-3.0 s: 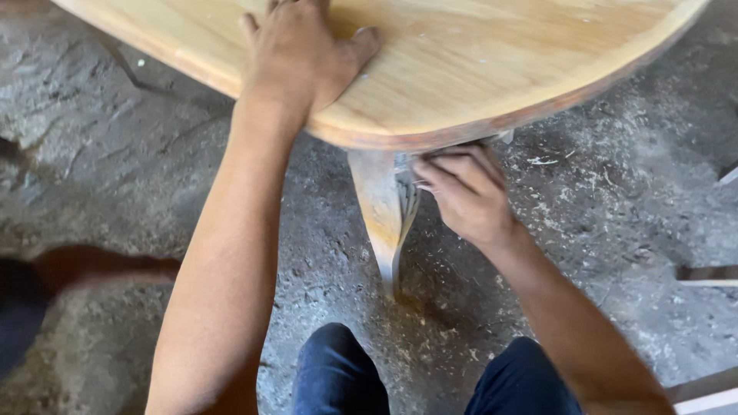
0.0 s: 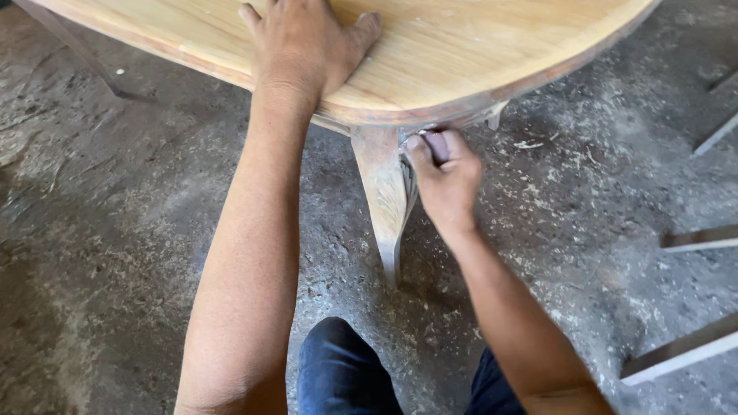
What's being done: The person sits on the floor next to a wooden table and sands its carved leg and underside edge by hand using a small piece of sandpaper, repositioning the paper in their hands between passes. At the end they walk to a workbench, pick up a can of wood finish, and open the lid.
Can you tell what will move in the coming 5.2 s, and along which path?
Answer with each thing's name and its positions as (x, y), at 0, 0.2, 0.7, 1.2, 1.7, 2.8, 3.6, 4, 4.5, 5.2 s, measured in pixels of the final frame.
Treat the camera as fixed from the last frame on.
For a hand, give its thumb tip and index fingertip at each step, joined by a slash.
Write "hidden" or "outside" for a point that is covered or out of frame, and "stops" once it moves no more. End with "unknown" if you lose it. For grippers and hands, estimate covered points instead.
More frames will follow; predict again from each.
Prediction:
small folded piece of sandpaper: (434, 146) (428, 149) (427, 154) (431, 157) (411, 149) (450, 47) outside outside outside hidden
left hand: (376, 21)/outside (376, 22)/outside (376, 22)/outside (371, 27)/outside (369, 22)/outside (371, 92)/(336, 61) outside outside outside outside
right hand: (425, 140)/(427, 141) (432, 137)/(438, 138) (415, 155)/(422, 158) (423, 147)/(425, 136) (413, 157)/(413, 147) (437, 81)/(453, 21) outside outside outside outside

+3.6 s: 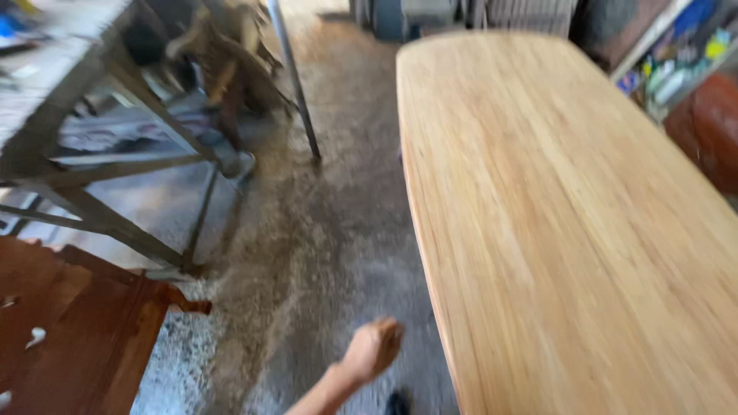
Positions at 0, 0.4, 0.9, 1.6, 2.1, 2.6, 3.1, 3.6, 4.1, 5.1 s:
small folded piece of sandpaper: (559, 363) (541, 294) (469, 204) hidden hidden hidden hidden hidden hidden hidden
left hand: (400, 341)/(394, 339) (350, 267)/(353, 252) (312, 160)/(310, 159) (329, 57)/(324, 61) (323, 31)/(320, 25) outside outside outside outside outside
right hand: (587, 394)/(612, 391) (535, 282)/(554, 275) (465, 188)/(483, 182) (382, 47)/(387, 47) (367, 40)/(368, 39) (365, 9)/(366, 9) outside outside outside outside

